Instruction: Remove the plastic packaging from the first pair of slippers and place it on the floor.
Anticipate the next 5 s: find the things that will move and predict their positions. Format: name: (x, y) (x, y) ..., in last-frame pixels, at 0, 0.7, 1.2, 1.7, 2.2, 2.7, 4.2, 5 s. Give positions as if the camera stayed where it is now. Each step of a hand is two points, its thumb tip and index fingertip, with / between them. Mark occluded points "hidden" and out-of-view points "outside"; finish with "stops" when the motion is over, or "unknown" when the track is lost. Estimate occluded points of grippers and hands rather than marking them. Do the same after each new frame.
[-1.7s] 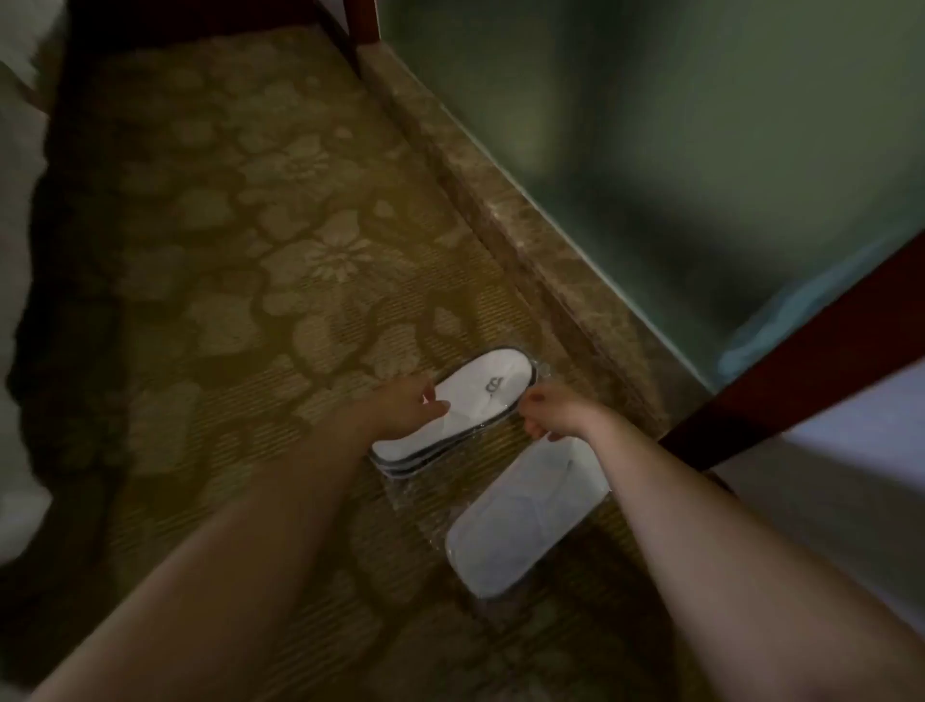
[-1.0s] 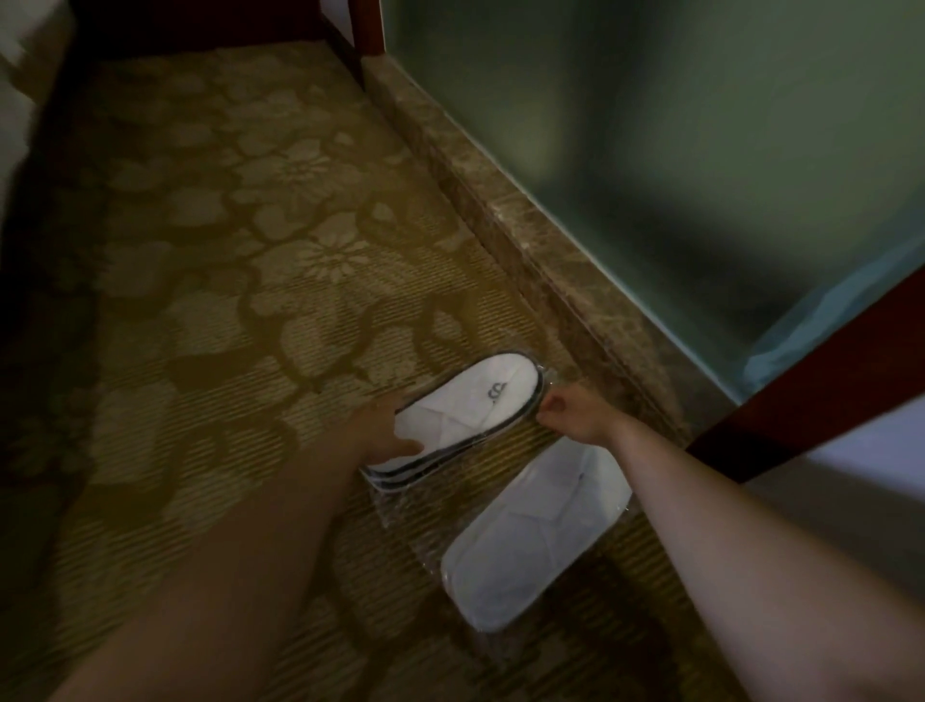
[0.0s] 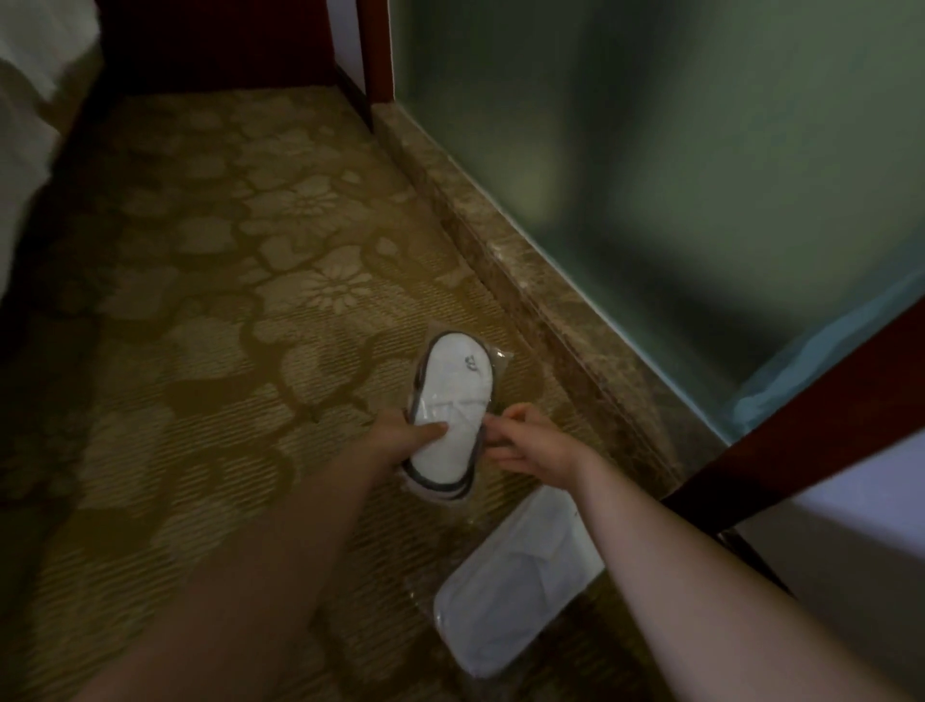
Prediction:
white slipper with dark trim: (449, 410) (405, 387) (331, 396) (320, 454) (326, 462) (347, 465) (428, 360) (386, 307)
clear plastic wrapper: (452, 415) (412, 390) (339, 397) (327, 458) (335, 463) (383, 433) (441, 361) (392, 319)
left hand: (448, 423)/(425, 416) (405, 350)/(408, 361) (336, 300)/(331, 315) (356, 355)/(349, 378) (364, 380)/(356, 387) (384, 405)/(383, 402) (361, 373)/(303, 340) (280, 317)/(299, 307)
right hand: (480, 418)/(494, 419) (447, 340)/(460, 330) (469, 315)/(501, 268) (474, 344)/(471, 292) (502, 303)/(493, 308) (572, 307)/(563, 300) (529, 328)/(528, 330) (511, 322)/(508, 328)

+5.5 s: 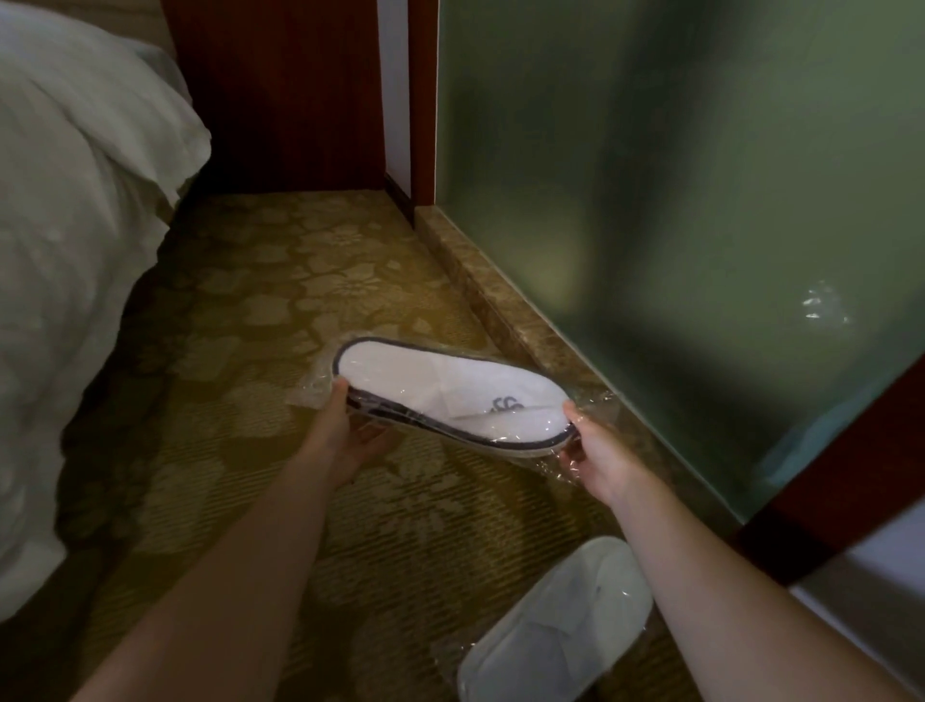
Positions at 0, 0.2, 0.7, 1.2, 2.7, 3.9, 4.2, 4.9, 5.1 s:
white slipper with dark trim: (454, 392) (455, 395) (475, 394) (543, 400) (584, 387) (492, 414) (426, 401) (388, 401) (402, 414)
white slipper with dark trim: hidden hidden (469, 424) (533, 428) (566, 412) hidden hidden hidden hidden
clear plastic wrapper: (454, 400) (441, 402) (411, 392) (329, 392) (481, 455) (434, 503) stops
left hand: (350, 377)/(379, 391) (345, 398)/(365, 394) (363, 384)/(373, 395) (305, 412)/(316, 406) (471, 469)/(481, 470) (452, 388)/(439, 407) (385, 381)/(365, 403) (342, 385)/(328, 396) (351, 388)/(352, 392)
right hand: (558, 406)/(553, 413) (562, 398)/(556, 405) (587, 395)/(568, 408) (658, 409)/(639, 421) (645, 432)/(654, 439) (591, 424)/(591, 421) (544, 403)/(533, 413) (517, 386)/(467, 414) (505, 396)/(452, 439)

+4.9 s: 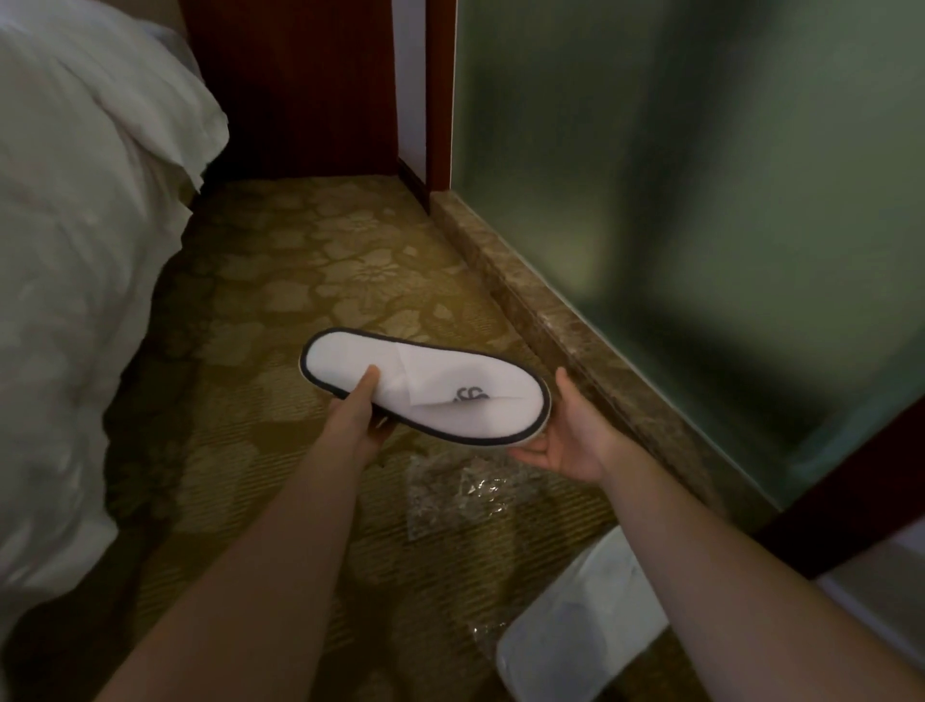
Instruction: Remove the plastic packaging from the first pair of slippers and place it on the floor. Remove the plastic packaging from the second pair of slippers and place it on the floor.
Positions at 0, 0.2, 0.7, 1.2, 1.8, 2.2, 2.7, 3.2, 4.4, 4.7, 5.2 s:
white slipper with dark trim: (425, 385) (440, 397) (450, 406) (426, 401) (292, 532) (236, 604) (226, 638) (224, 643) outside stops
white slipper with dark trim: hidden hidden (494, 372) (530, 360) (413, 419) (333, 476) (247, 539) (234, 543) (292, 537) stops
left hand: (382, 369)/(365, 380) (391, 371)/(389, 376) (396, 379)/(388, 389) (370, 386)/(364, 396) (276, 534)/(278, 527) (204, 624)/(197, 619) (197, 689)/(187, 700) (181, 691)/outside (598, 580)/(563, 563) (600, 612)/(550, 566) (625, 597)/(579, 565)
right hand: (557, 370)/(506, 397) (546, 379)/(492, 422) (527, 394)/(512, 411) (579, 395)/(579, 389) (494, 429)/(495, 415) (420, 462)/(423, 447) (347, 500)/(340, 487) (335, 505)/(352, 454) (653, 511)/(647, 511) (652, 529)/(649, 515) (664, 521)/(656, 511)

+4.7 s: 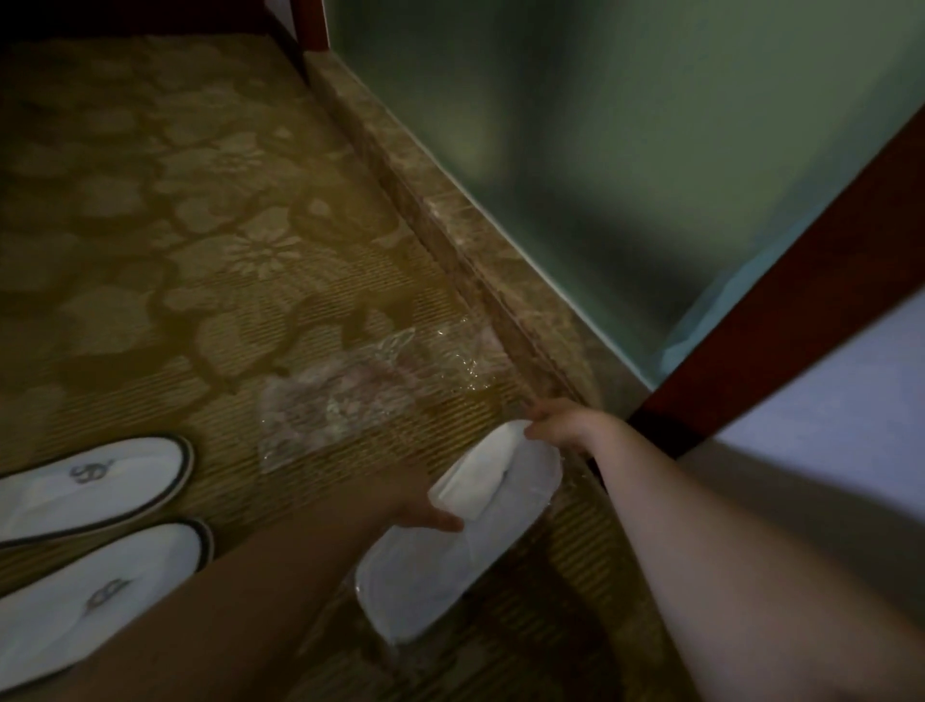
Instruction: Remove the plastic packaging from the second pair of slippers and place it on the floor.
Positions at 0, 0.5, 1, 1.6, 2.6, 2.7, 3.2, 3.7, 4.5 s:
all-white slipper with folded strap: (462, 528) (470, 519) (373, 391) (199, 323) (178, 408) (189, 400) (172, 439) (203, 444) (283, 331)
clear plastic wrapper: (461, 534) (468, 524) (373, 395) (192, 330) (193, 388) (213, 361) (183, 423) (206, 440) (285, 334)
left hand: (465, 521)/(425, 478) (490, 502)/(454, 473) (366, 367)/(346, 353) (134, 282)/(160, 282) (180, 279)/(165, 309) (188, 278)/(175, 305) (202, 340)/(174, 361) (209, 345)/(225, 370) (211, 297)/(145, 259)
right hand: (525, 430)/(529, 414) (539, 420)/(536, 409) (470, 309)/(507, 279) (304, 194)/(364, 102) (412, 168)/(379, 201) (442, 202)/(411, 210) (430, 240)/(409, 236) (365, 307)/(362, 318) (397, 278)/(395, 292)

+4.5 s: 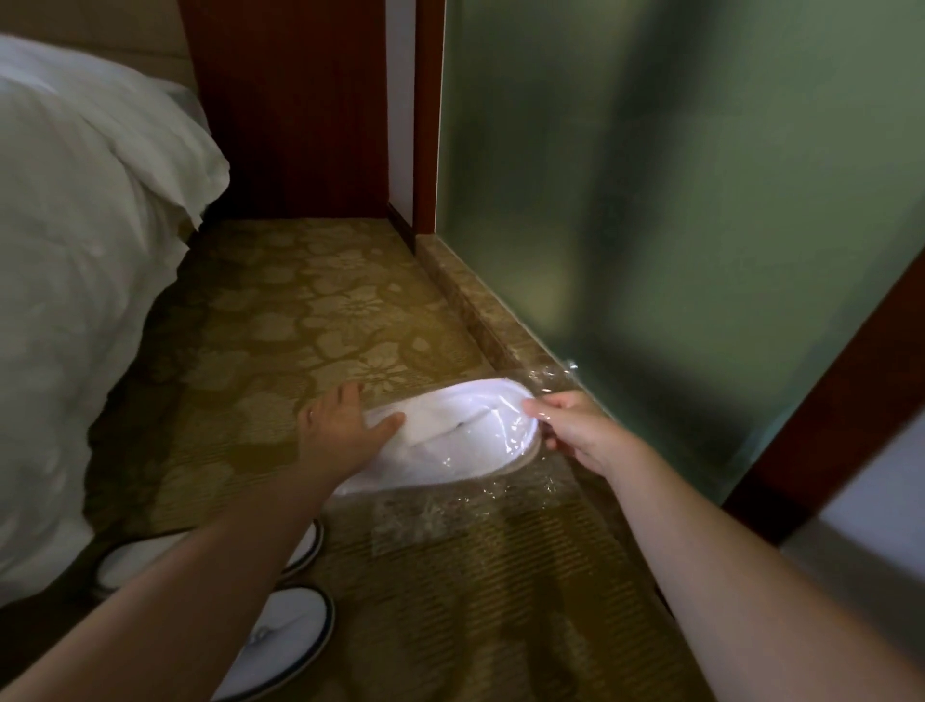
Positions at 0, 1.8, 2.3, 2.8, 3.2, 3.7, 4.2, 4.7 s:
all-white slipper with folded strap: (426, 437) (548, 380) (591, 367) (578, 385) (575, 410) (565, 428) (549, 441) (471, 491)
all-white slipper with flower logo: hidden (554, 413) (577, 400) (569, 416) (568, 440) (570, 459) (499, 482) (407, 511)
clear plastic wrapper: (438, 439) (323, 374) (406, 434) (496, 498) (538, 553) stops
left hand: (399, 409)/(356, 381) (294, 397)/(305, 389) unknown
right hand: (521, 407)/(516, 416) (640, 399)/(640, 409) (641, 408)/(655, 421) (634, 421)/(648, 430) (628, 435)/(642, 445) (623, 433)/(641, 438) (622, 402)/(625, 417) (549, 371)/(540, 388)

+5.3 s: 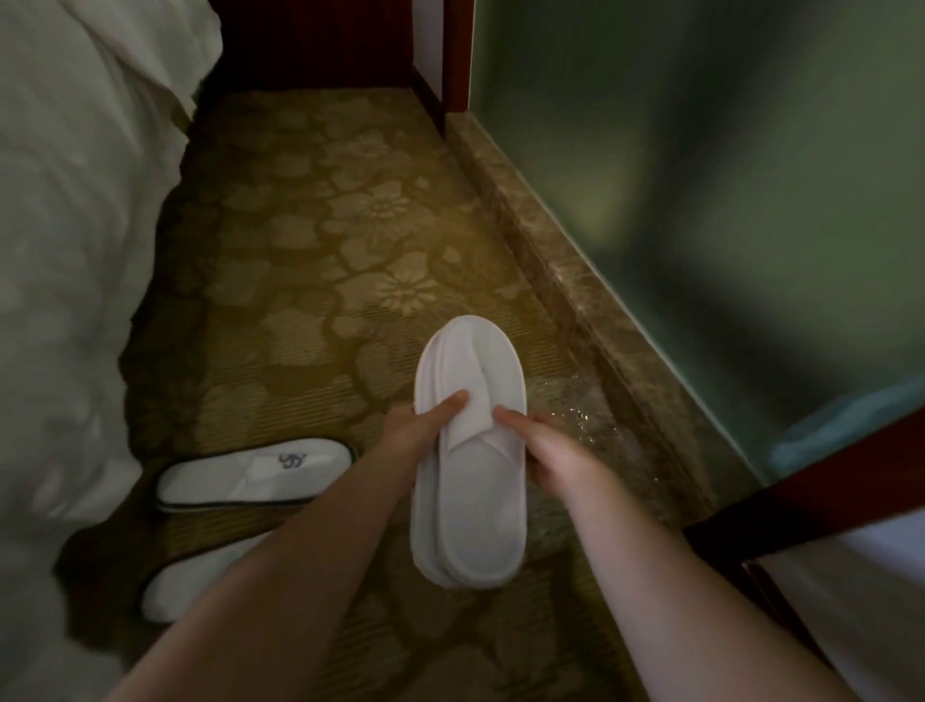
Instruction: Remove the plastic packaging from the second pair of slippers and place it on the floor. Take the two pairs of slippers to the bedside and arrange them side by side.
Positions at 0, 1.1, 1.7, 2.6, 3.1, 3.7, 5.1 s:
all-white slipper with folded strap: (481, 450) outside hidden hidden hidden hidden hidden

